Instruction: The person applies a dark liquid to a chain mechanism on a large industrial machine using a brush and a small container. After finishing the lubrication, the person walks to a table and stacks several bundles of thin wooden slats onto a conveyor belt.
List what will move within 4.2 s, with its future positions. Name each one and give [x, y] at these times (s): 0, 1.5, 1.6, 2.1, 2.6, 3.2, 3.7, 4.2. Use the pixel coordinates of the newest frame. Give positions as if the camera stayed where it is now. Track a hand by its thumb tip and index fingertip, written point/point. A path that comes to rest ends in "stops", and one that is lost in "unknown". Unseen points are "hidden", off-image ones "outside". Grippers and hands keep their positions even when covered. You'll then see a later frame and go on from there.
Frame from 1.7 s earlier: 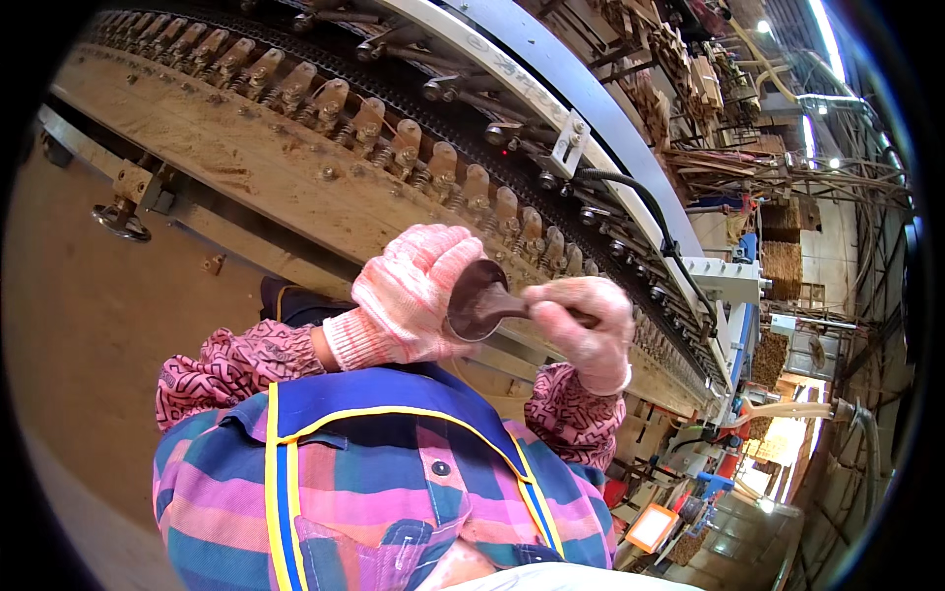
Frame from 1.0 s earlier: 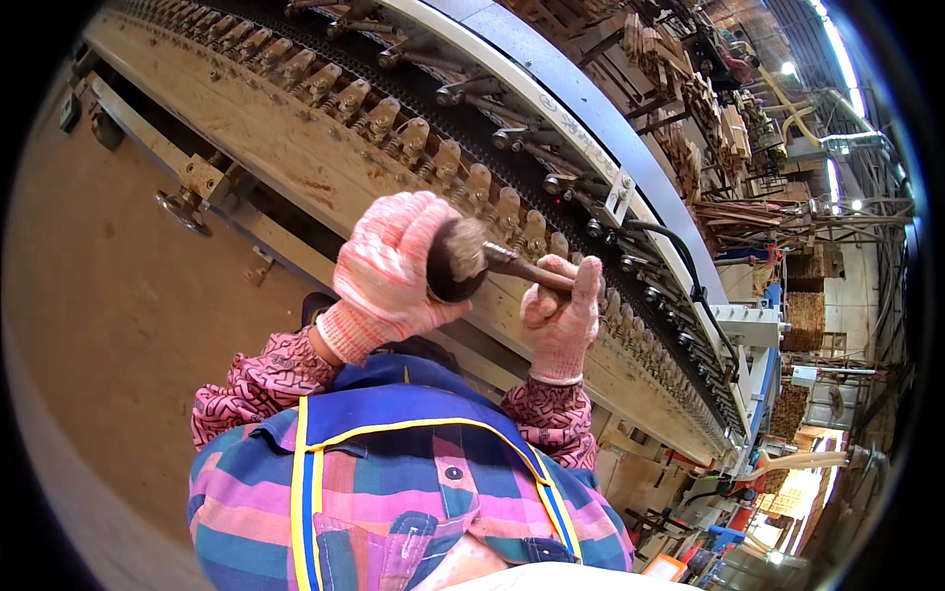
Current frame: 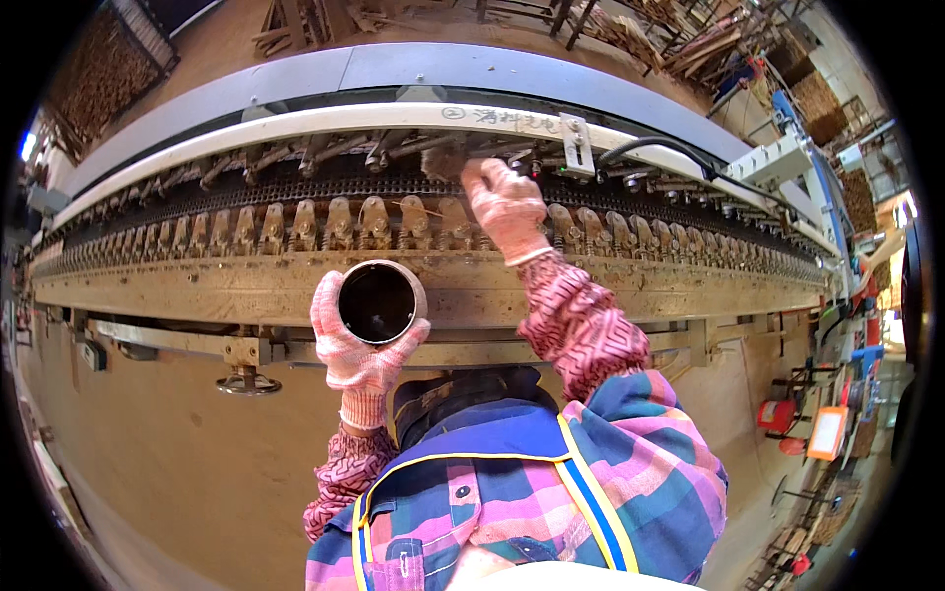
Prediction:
small round metal cup: [380, 301] [239, 285] [236, 277] [237, 280] [242, 278] [243, 279] [245, 269] [254, 278]
paintbrush with brown handle: [461, 165] [458, 167] [482, 158] [474, 175] [398, 168] [391, 157] [314, 193] [266, 287]
left hand: [424, 325]/[335, 276] [270, 314]/[209, 253] [263, 307]/[212, 249] [260, 310]/[217, 252] [269, 313]/[219, 249] [270, 316]/[216, 250] [275, 305]/[219, 238] [285, 308]/[225, 241]
right hand: [464, 172]/[475, 169] [469, 162]/[488, 168] [494, 155]/[506, 167] [508, 179]/[511, 186] [410, 156]/[423, 166] [397, 141]/[417, 150] [344, 174]/[340, 181] [263, 307]/[267, 276]

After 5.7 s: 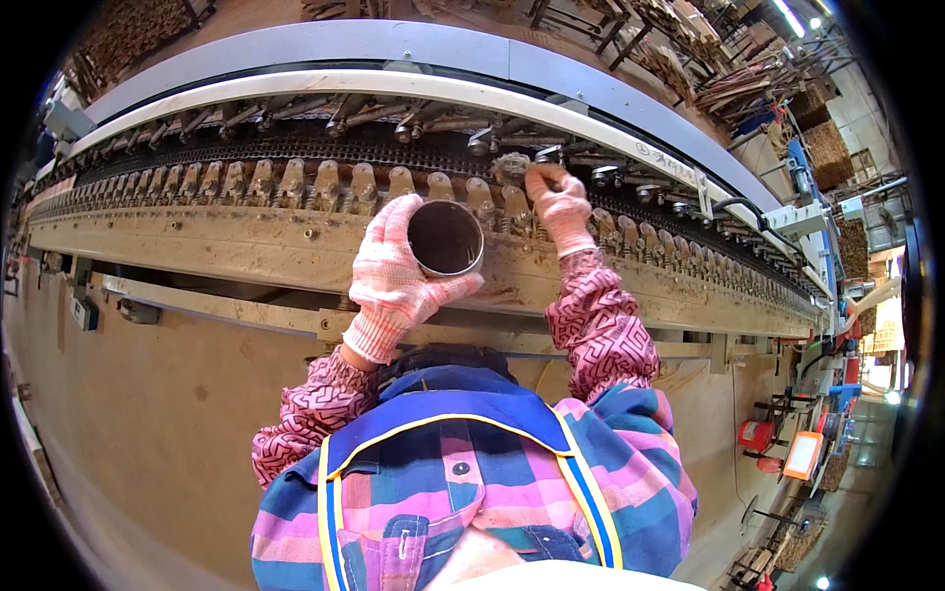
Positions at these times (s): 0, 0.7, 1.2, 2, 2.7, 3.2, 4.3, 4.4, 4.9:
paintbrush with brown handle: [526, 173] [539, 172] [529, 173] [546, 164] [526, 165] [548, 163] [469, 235] [448, 245] [468, 234]
right hand: [537, 179]/[556, 174] [546, 175]/[553, 173] [545, 185]/[559, 185] [545, 177]/[550, 175] [536, 170]/[542, 167] [561, 173]/[564, 169] [518, 230]/[506, 222] [461, 250]/[458, 243] [516, 203]/[495, 216]

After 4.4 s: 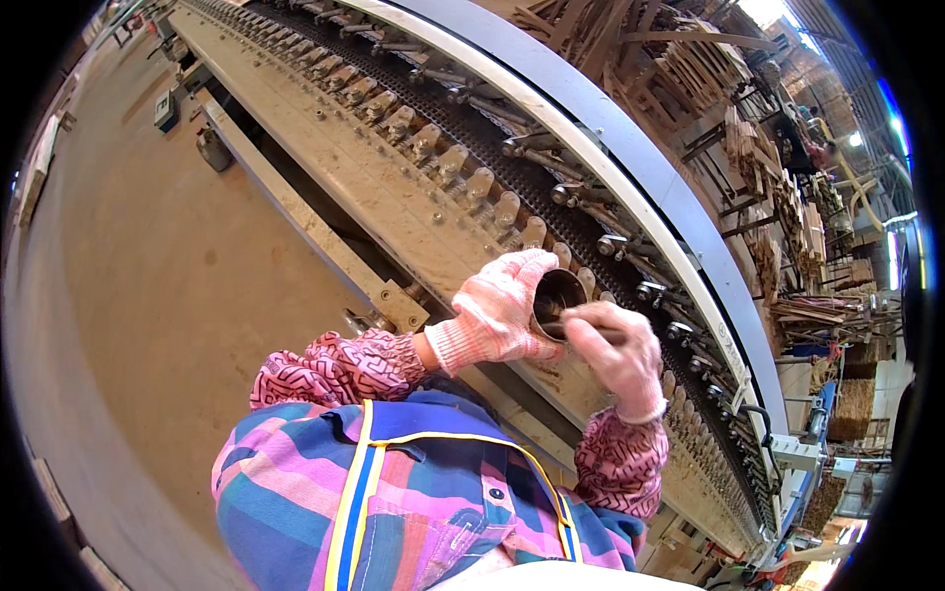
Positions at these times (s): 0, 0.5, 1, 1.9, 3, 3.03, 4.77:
paintbrush with brown handle: [567, 316] [581, 317] [594, 257] [596, 250] [596, 248] [594, 246] [611, 252]
right hand: [576, 327]/[574, 320] [633, 320]/[608, 318] [600, 278]/[608, 275] [607, 251]/[610, 251] [604, 246]/[607, 249] [607, 248]/[610, 249] [608, 276]/[619, 264]

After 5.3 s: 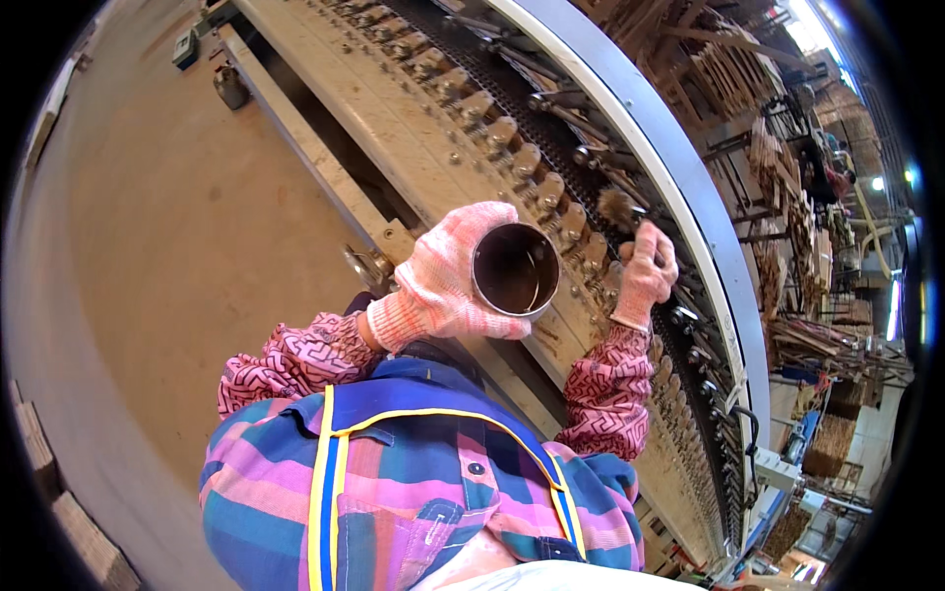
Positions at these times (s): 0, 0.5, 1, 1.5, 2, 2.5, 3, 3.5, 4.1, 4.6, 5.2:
small round metal cup: [514, 270] [242, 255] [166, 239] [213, 96] [263, 17] [280, 2] outside outside outside outside [250, 6]
paintbrush with brown handle: [629, 220] [624, 214] [523, 131] [451, 36] [406, 7] outside [410, 7] outside [408, 4] [424, 14] [408, 32]
left hand: [517, 328]/[507, 215] [262, 301]/[237, 216] [179, 267]/[157, 211] [217, 128]/[212, 73] [264, 37]/outside [275, 27]/outside [272, 16]/outside [275, 14]/outside [276, 17]/outside [272, 20]/outside [245, 13]/outside
right hand: [644, 222]/[639, 223] [630, 209]/[636, 216] [533, 134]/[544, 139] [457, 29]/[465, 37] [406, 9]/[417, 9] outside/[426, 0] outside/[427, 6] outside [411, 2]/[421, 9] [422, 11]/[431, 19] [394, 27]/[406, 38]

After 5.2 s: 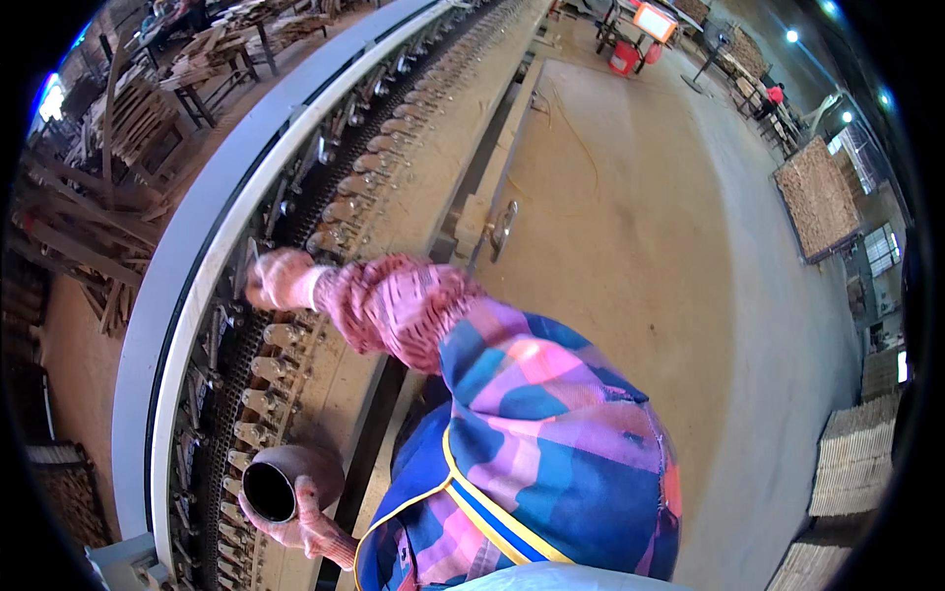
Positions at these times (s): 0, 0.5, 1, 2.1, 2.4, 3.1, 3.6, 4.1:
small round metal cup: [285, 488] [288, 478] [281, 469] [284, 474] [286, 474] [284, 471] [277, 463] [277, 462]
paintbrush with brown handle: [254, 272] [258, 259] [265, 279] [250, 274] [255, 269] [252, 284] [281, 472] [275, 455]
left hand: [299, 480]/[243, 487] [306, 473]/[249, 485] [306, 466]/[247, 483] [318, 459]/[254, 489] [318, 457]/[256, 488] [317, 450]/[256, 487] [307, 444]/[250, 483] [306, 442]/[251, 481]
right hand: [253, 288]/[258, 276] [249, 266]/[259, 254] [269, 280]/[272, 270] [244, 266]/[253, 251] [259, 268]/[264, 252] [251, 270]/[254, 256] [280, 465]/[277, 464] [281, 477]/[279, 463]

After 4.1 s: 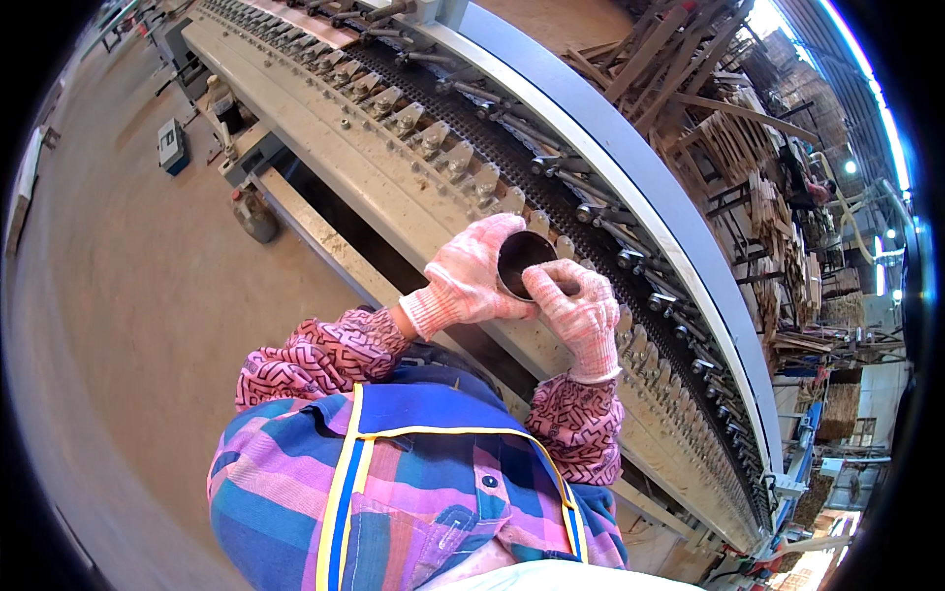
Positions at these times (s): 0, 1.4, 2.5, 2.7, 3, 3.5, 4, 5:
small round metal cup: [526, 266] [511, 253] [502, 256] stops
paintbrush with brown handle: [552, 285] [553, 279] [636, 298] [651, 304] [643, 296] [647, 291] [634, 287] [606, 247]
left hand: [531, 310]/[516, 220] [523, 302]/[507, 216] [507, 299]/[497, 211] stops
right hand: [531, 277]/[534, 275] [554, 270]/[552, 263] [645, 297]/[645, 304] [650, 300]/[651, 303] [648, 295]/[649, 299] [658, 285]/[658, 291] [637, 283]/[640, 290] [615, 239]/[614, 241]

